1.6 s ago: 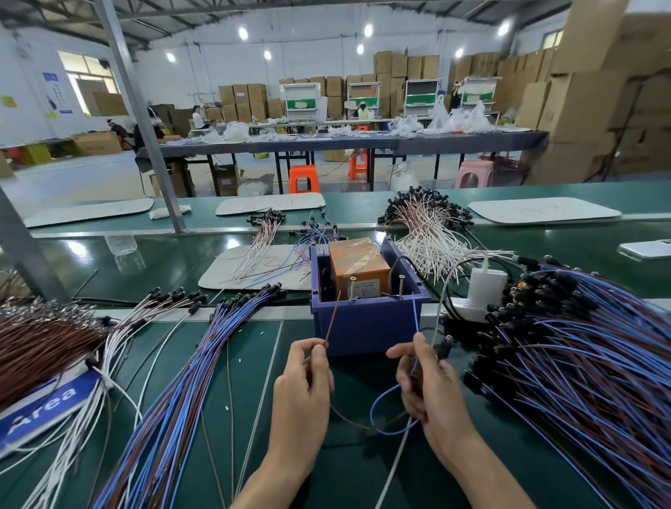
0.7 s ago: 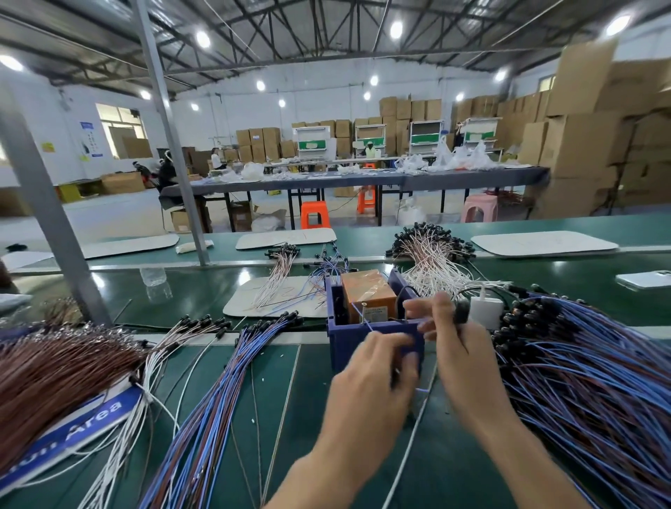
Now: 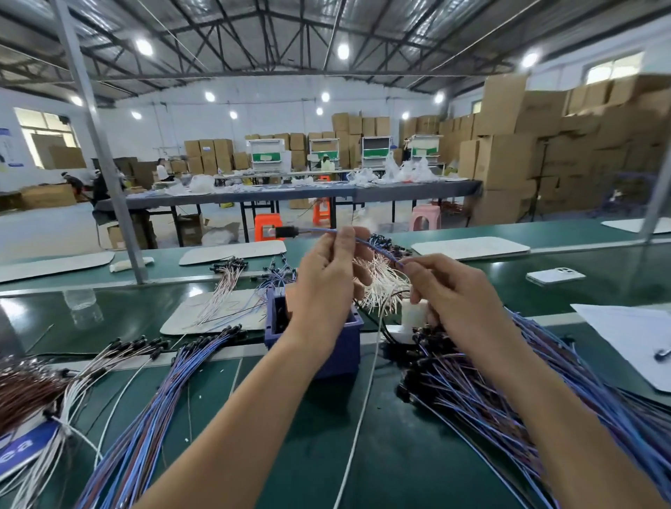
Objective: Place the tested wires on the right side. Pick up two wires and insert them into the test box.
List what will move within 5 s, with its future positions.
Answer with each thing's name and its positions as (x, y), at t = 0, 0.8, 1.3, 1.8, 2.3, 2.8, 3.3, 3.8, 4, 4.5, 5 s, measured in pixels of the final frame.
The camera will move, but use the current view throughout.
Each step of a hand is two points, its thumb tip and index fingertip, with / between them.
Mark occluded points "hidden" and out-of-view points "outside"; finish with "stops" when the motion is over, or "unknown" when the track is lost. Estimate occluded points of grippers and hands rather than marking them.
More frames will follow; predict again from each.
blue and brown wire pair with black lamp socket: (386, 255) (506, 303) hidden hidden hidden hidden hidden hidden hidden hidden hidden
blue and brown wire pair with black lamp socket: hidden hidden hidden hidden hidden hidden (165, 342) (310, 337) (312, 357) (318, 418) (328, 443)
left hand: (345, 230)/(368, 236) (469, 266)/(460, 301) (393, 271)/(396, 300) (222, 365)/(217, 378) (194, 356)/(186, 354) (191, 354)/(189, 355) (166, 324)/(171, 330) (307, 347)/(306, 338) (293, 368)/(297, 351) (283, 387)/(310, 359) (336, 401)/(340, 401)
right hand: (408, 265)/(399, 270) (544, 313)/(541, 321) (467, 287)/(458, 276) (285, 385)/(278, 386) (286, 389)/(282, 390) (290, 385)/(284, 387) (290, 386)/(283, 390) (301, 302)/(278, 313) (368, 304)/(341, 303) (342, 343)/(316, 352) (324, 372)/(302, 381)

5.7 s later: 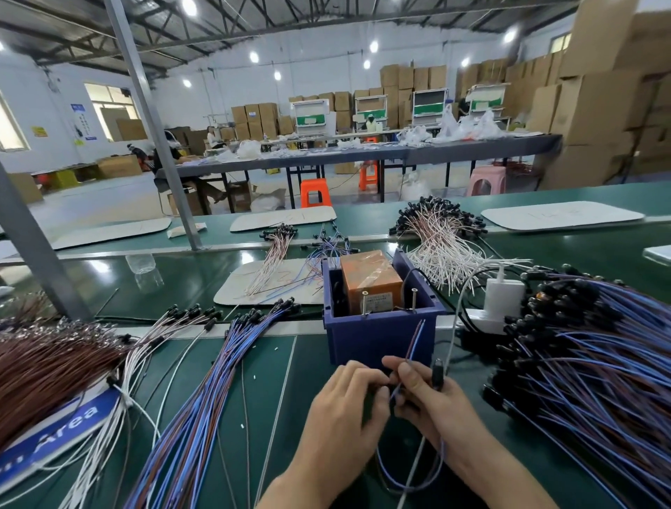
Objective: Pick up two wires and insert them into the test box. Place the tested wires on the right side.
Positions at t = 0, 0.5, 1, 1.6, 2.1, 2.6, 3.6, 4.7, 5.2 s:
blue and brown wire pair with black lamp socket: (407, 487) (404, 490) (405, 475) (413, 472) (414, 472) (414, 470) (414, 470) (439, 499) (524, 289)
left hand: (387, 389)/(388, 381) (389, 392)/(387, 392) (355, 368)/(353, 373) (348, 363)/(348, 371) (348, 363)/(349, 371) (348, 364)/(348, 371) (346, 364)/(347, 370) (323, 368)/(319, 358) (521, 293)/(542, 300)
right hand: (399, 370)/(380, 363) (387, 374)/(371, 361) (410, 356)/(394, 344) (421, 348)/(405, 339) (421, 346)/(404, 337) (418, 343)/(401, 337) (417, 345)/(400, 340) (464, 358)/(437, 345) (495, 181)/(468, 150)

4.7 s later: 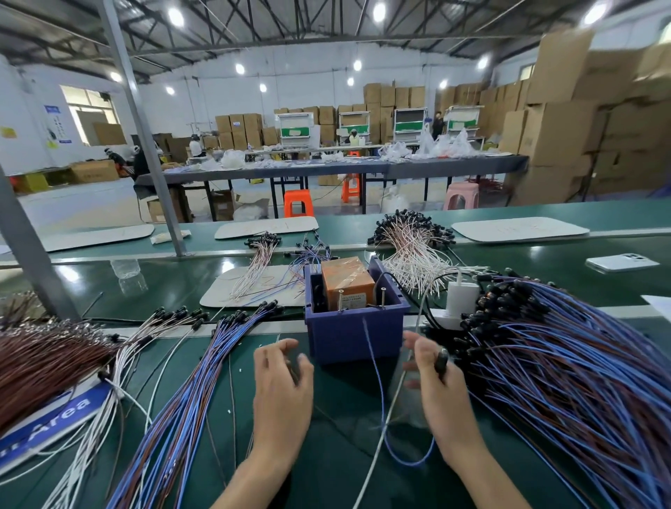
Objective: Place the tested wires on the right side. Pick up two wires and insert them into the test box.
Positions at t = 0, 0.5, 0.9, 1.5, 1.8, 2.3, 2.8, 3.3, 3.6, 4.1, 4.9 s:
blue and brown wire pair with black lamp socket: (398, 459) (451, 276) (494, 213) (600, 276) (582, 292) hidden hidden hidden hidden hidden hidden
left hand: (304, 355)/(300, 347) (453, 281)/(465, 285) (456, 188)/(475, 194) (524, 245)/(537, 260) (528, 257)/(516, 284) (502, 259)/(504, 291) (296, 354)/(306, 360) (234, 331)/(231, 328) (240, 329)/(233, 326) (216, 325)/(219, 329) (337, 341)/(340, 341)
right hand: (421, 342)/(401, 333) (424, 197)/(410, 175) (510, 223)/(494, 231) (622, 279)/(621, 293) (621, 301)/(613, 311) (561, 274)/(546, 263) (351, 361)/(339, 355) (325, 371)/(318, 371) (329, 370)/(322, 369) (334, 369)/(325, 370) (426, 278)/(381, 278)

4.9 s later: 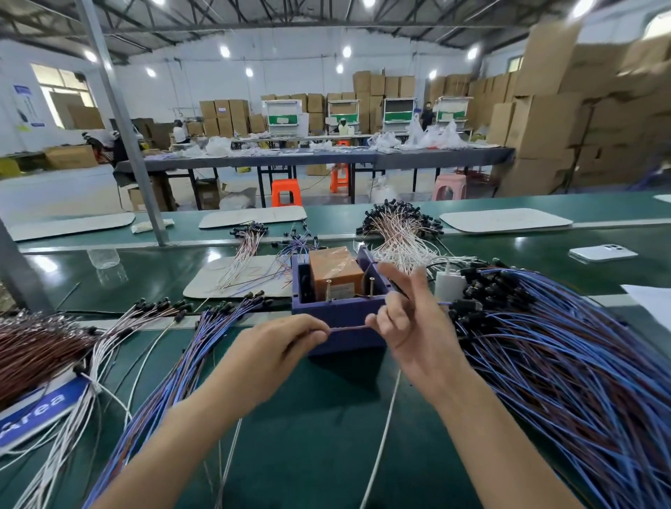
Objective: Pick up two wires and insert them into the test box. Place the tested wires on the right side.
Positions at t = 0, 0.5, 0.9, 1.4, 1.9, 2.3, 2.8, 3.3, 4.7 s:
blue and brown wire pair with black lamp socket: (351, 329) (369, 404) (369, 423) (369, 403) (364, 407) (364, 410) (365, 411) (365, 408) (432, 230)
left hand: (325, 332)/(328, 332) (347, 350)/(363, 330) (356, 367)/(366, 346) (326, 352)/(327, 330) (323, 346)/(334, 329) (322, 347)/(327, 326) (323, 348)/(327, 329) (317, 346)/(319, 328) (411, 178)/(421, 172)
right hand: (415, 267)/(369, 267) (384, 320)/(347, 343) (366, 332)/(349, 344) (393, 323)/(378, 314) (388, 321)/(381, 324) (385, 321)/(379, 325) (383, 322)/(376, 324) (388, 324)/(382, 325) (427, 202)/(410, 181)

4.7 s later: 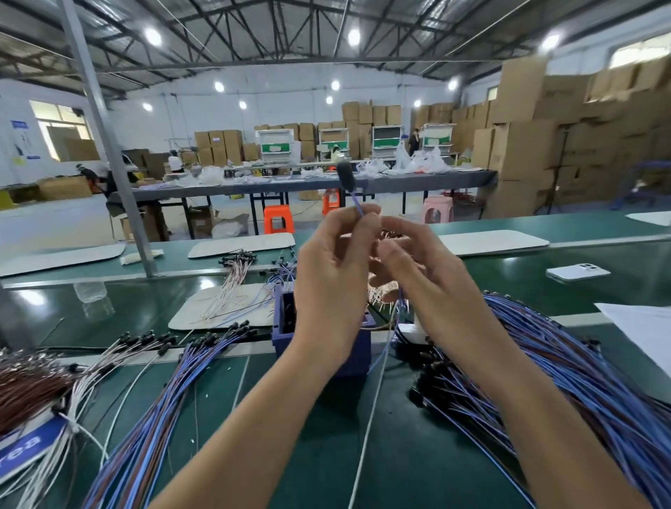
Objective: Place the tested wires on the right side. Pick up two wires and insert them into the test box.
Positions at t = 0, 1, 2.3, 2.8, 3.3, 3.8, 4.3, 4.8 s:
blue and brown wire pair with black lamp socket: (390, 268) (533, 304) hidden hidden hidden hidden hidden hidden
blue and brown wire pair with black lamp socket: hidden hidden hidden hidden (192, 348) (295, 349) (331, 382) (341, 427)
left hand: (370, 221)/(379, 215) (482, 250)/(483, 280) (215, 355)/(215, 346) (208, 359)/(208, 349) (189, 334)/(189, 340) (298, 346)/(297, 342) (272, 359)/(277, 358) (335, 380)/(342, 366)
right hand: (381, 244)/(369, 224) (578, 319)/(574, 325) (323, 381)/(306, 381) (331, 378)/(313, 378) (335, 375)/(318, 376) (288, 319)/(279, 309) (411, 311)/(413, 364) (356, 349)/(327, 375)

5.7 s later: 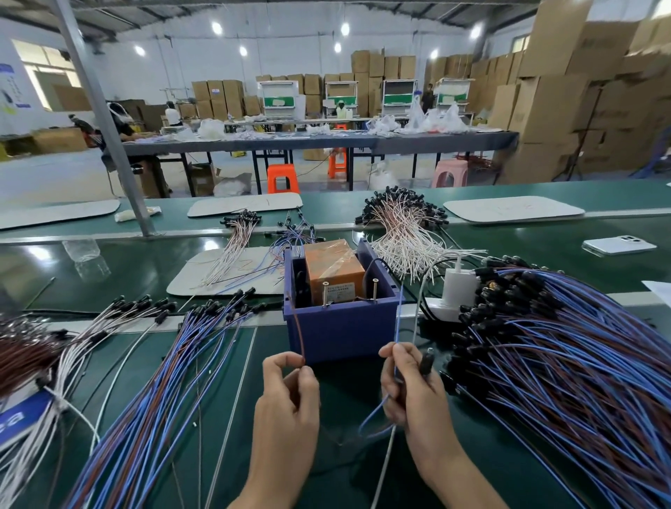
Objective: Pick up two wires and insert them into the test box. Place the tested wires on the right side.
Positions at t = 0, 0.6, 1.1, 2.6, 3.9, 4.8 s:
blue and brown wire pair with black lamp socket: (363, 433) (360, 445) (359, 449) (363, 428) (555, 205) hidden
left hand: (309, 370)/(310, 369) (317, 377)/(322, 368) (319, 378)/(323, 367) (276, 354)/(278, 366) (447, 117)/(460, 132) (467, 269)/(453, 306)
right hand: (394, 347)/(377, 362) (385, 352)/(367, 365) (381, 354)/(363, 367) (397, 347)/(368, 343) (607, 265)/(559, 264) (572, 311)/(552, 286)

